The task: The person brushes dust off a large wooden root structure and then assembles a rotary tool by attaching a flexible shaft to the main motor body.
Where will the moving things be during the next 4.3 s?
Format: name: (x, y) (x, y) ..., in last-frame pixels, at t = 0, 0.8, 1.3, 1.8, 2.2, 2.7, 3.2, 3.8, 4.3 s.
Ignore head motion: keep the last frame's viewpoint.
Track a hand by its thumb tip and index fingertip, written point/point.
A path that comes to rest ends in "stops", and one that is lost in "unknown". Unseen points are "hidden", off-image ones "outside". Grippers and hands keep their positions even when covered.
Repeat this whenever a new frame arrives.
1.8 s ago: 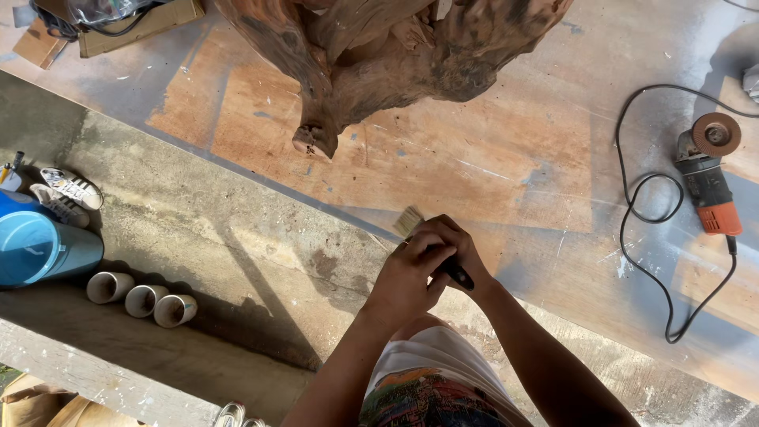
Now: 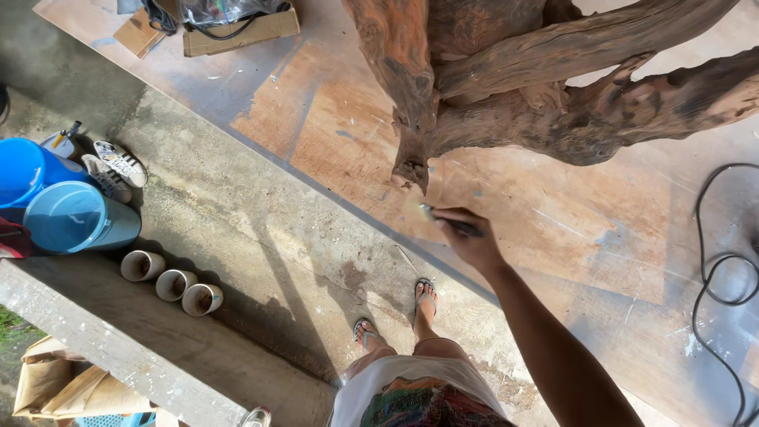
black-handled paintbrush: (448, 221) (479, 227) (446, 215) (606, 166) (482, 187) (459, 165) (537, 170) (655, 192) (581, 191)
right hand: (438, 228)/(435, 220) (478, 219)/(478, 211) (448, 221)/(443, 209) (581, 203)/(603, 180) (486, 187)/(486, 171) (465, 179)/(468, 163) (522, 191)/(524, 179) (617, 225)/(627, 212) (580, 201)/(583, 188)

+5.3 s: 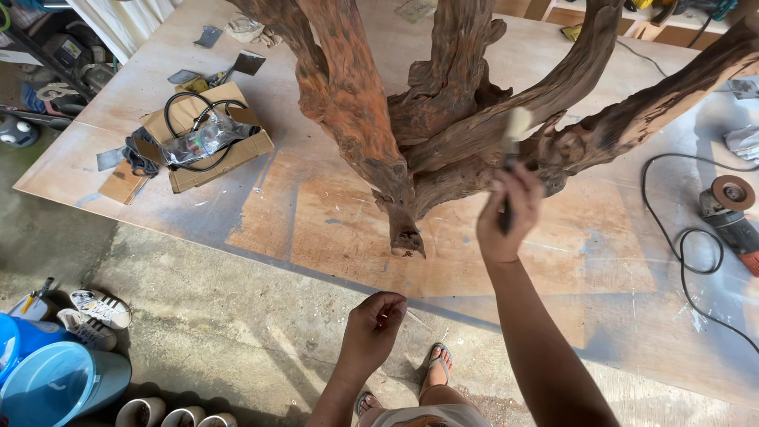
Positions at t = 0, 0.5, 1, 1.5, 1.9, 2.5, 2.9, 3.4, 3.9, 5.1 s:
black-handled paintbrush: (510, 164) (455, 193) (432, 190) (445, 200) (351, 218) (344, 215) (343, 189) (350, 206) (361, 293) (302, 278)
left hand: (404, 314)/(408, 311) (452, 295)/(455, 292) (404, 315)/(409, 313) (398, 313)/(401, 308) (404, 336)/(402, 325) (317, 359)/(322, 351) (294, 318)/(302, 317) (293, 275)/(297, 272) (273, 274)/(283, 269) (282, 299)/(295, 283)
right hand: (498, 195)/(499, 184) (474, 200)/(466, 190) (430, 214)/(424, 208) (442, 203)/(434, 204) (336, 242)/(331, 234) (332, 213)/(329, 202) (332, 188)/(332, 180) (331, 216)/(334, 215) (351, 295)/(355, 287) (298, 279)/(298, 285)

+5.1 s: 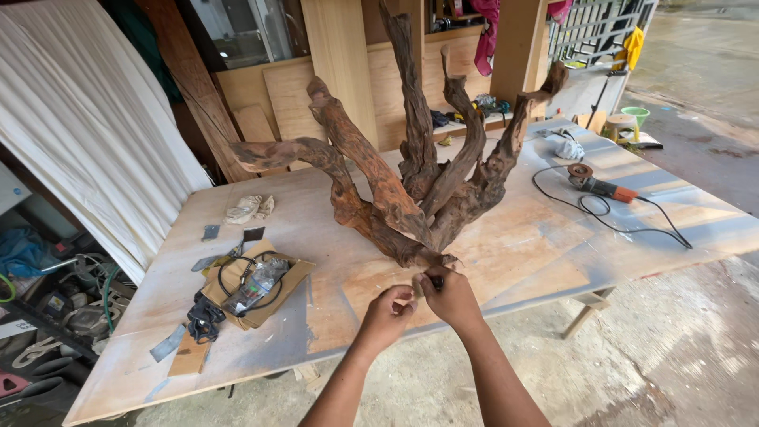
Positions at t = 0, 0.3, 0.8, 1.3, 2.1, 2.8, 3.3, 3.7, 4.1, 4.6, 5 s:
black-handled paintbrush: (423, 283) (432, 272) (424, 234) (416, 202) (419, 221) (471, 358) (446, 337) (435, 325) (449, 320) (472, 250) (537, 140)
left hand: (415, 311)/(415, 300) (420, 301)/(417, 286) (372, 223)/(355, 206) (302, 165)/(294, 151) (294, 151)/(292, 137) outside (411, 401)/(417, 398) (407, 391)/(413, 388) (423, 378)/(428, 374) (433, 323)/(438, 321) (441, 288)/(445, 288)
right hand: (422, 283)/(422, 292) (429, 271)/(430, 276) (412, 226)/(412, 219) (378, 186)/(374, 171) (378, 212)/(375, 204) (487, 334)/(477, 335) (465, 337)/(454, 342) (451, 327)/(444, 329) (460, 326)/(457, 326) (483, 250)/(481, 252) (540, 164)/(541, 156)

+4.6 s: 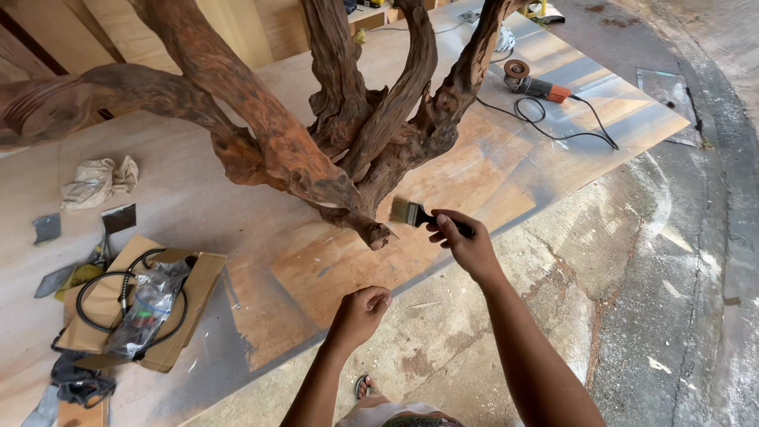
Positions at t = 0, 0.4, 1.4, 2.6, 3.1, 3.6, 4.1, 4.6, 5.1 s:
black-handled paintbrush: (427, 218) (502, 53) (500, 128) (534, 75) (449, 89) (350, 155) (333, 203) (333, 237) (334, 260)
left hand: (390, 308)/(394, 302) (392, 264)/(395, 260) (453, 216)/(455, 211) (459, 220)/(459, 216) (423, 236)/(423, 231) (374, 279)/(374, 271) (329, 301)/(331, 293) (313, 319)/(319, 309) (314, 330)/(320, 320)
right hand: (442, 219)/(436, 217) (506, 91)/(507, 76) (511, 125)/(502, 118) (548, 83)/(533, 86) (465, 114)/(458, 103) (371, 169)/(361, 173) (356, 220)/(347, 208) (340, 253)/(343, 249) (338, 270)/(329, 258)

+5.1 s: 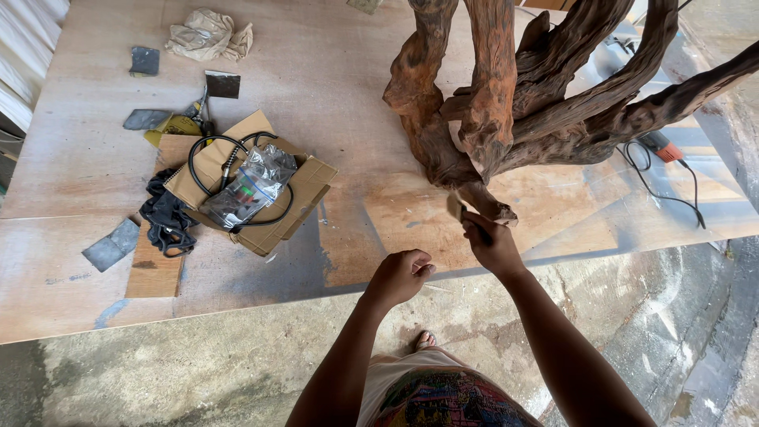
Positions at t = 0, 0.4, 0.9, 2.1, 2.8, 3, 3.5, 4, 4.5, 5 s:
black-handled paintbrush: (467, 218) (479, 188) (477, 197) (510, 156) (492, 113) (493, 51) (465, 47) (442, 85) (424, 87) (390, 203)
left hand: (432, 274)/(431, 267) (429, 272)/(429, 264) (422, 271)/(421, 262) (466, 287)/(460, 278) (470, 294)/(461, 285) (438, 277)/(434, 266) (345, 251)/(349, 243) (330, 249)/(335, 242) (336, 241)/(342, 234) (339, 255)/(345, 248)
right hand: (469, 229)/(463, 214) (473, 216)/(474, 199) (461, 217)/(465, 204) (547, 168)/(533, 158) (554, 129)/(529, 120) (555, 80)/(531, 56) (464, 66)/(455, 51) (416, 97)/(418, 91) (411, 91)/(417, 77) (374, 196)/(372, 202)

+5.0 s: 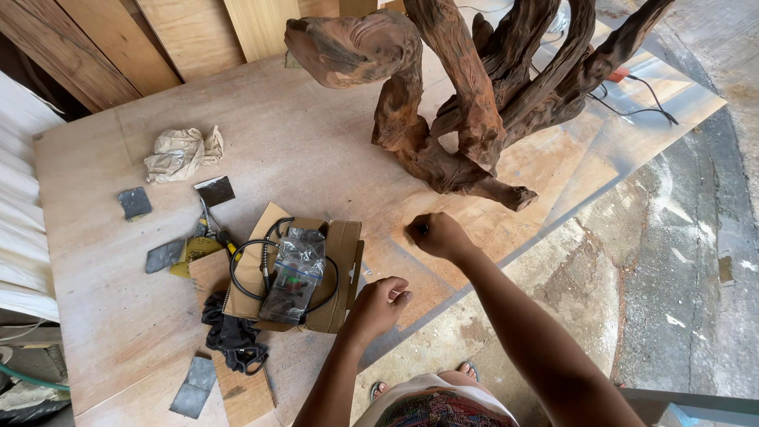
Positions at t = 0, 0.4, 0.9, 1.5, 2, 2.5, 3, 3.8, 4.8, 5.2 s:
black-handled paintbrush: (417, 230) (426, 249) (429, 245) (360, 205) (342, 195) (342, 195) (342, 195) (342, 195) (342, 195) hidden
plastic accessory bag with white paper: (294, 274) (294, 274) (294, 274) (294, 274) (291, 274) (271, 277) (288, 259) (189, 339) (117, 365) (182, 317)
black flexible shaft: (270, 267) (270, 267) (270, 267) (270, 267) (270, 267) (270, 267) (270, 267) (270, 267) (238, 266) (266, 245)
clear zip bag with blue seal: hidden hidden hidden hidden hidden hidden hidden (230, 304) (249, 242) (290, 191)
open cardboard box: (299, 273) (299, 273) (299, 273) (299, 273) (299, 273) (289, 286) (260, 293) (264, 303) stops
left hand: (409, 301)/(408, 292) (415, 317)/(414, 308) (418, 334)/(414, 326) (375, 334)/(368, 327) (304, 330)/(270, 339) (254, 339)/(260, 342) (216, 332)/(191, 326) (176, 353)/(153, 362) (98, 379)/(90, 379) (168, 330)/(155, 329)
right hand: (411, 234)/(409, 239) (441, 240)/(428, 251) (437, 254)/(433, 253) (375, 224)/(368, 216) (317, 310)/(290, 302) (282, 294)/(286, 281) (289, 270)/(292, 259) (291, 302)/(277, 276) (258, 279)/(254, 262) (279, 251)/(275, 235)

